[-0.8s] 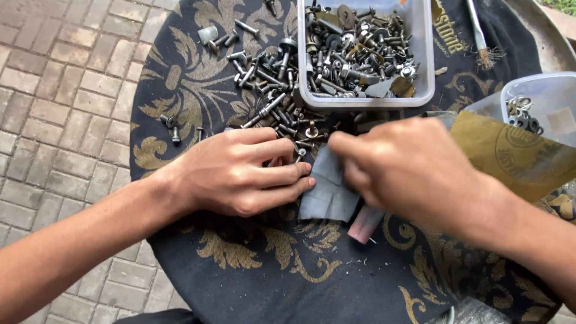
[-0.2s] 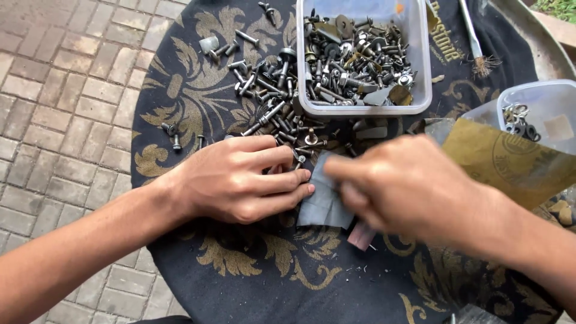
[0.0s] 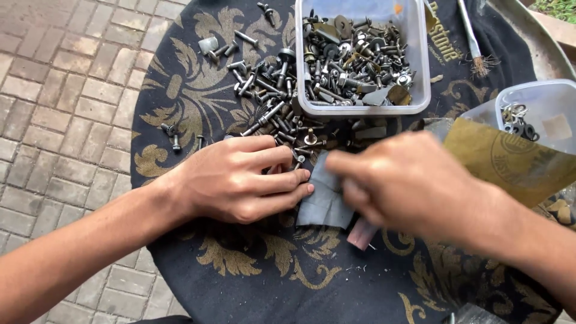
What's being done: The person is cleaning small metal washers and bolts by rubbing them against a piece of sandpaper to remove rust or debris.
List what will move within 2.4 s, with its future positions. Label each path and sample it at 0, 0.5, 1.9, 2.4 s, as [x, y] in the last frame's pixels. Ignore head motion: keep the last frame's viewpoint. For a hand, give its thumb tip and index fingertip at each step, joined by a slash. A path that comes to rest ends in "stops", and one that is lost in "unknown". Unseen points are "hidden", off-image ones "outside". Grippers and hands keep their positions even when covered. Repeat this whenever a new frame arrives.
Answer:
small metal washer: [330, 167] [338, 156] [327, 156] [321, 158]
right hand: [358, 167]/[352, 181] [354, 173]/[355, 173] [343, 167]/[342, 170] [338, 168]/[333, 167]

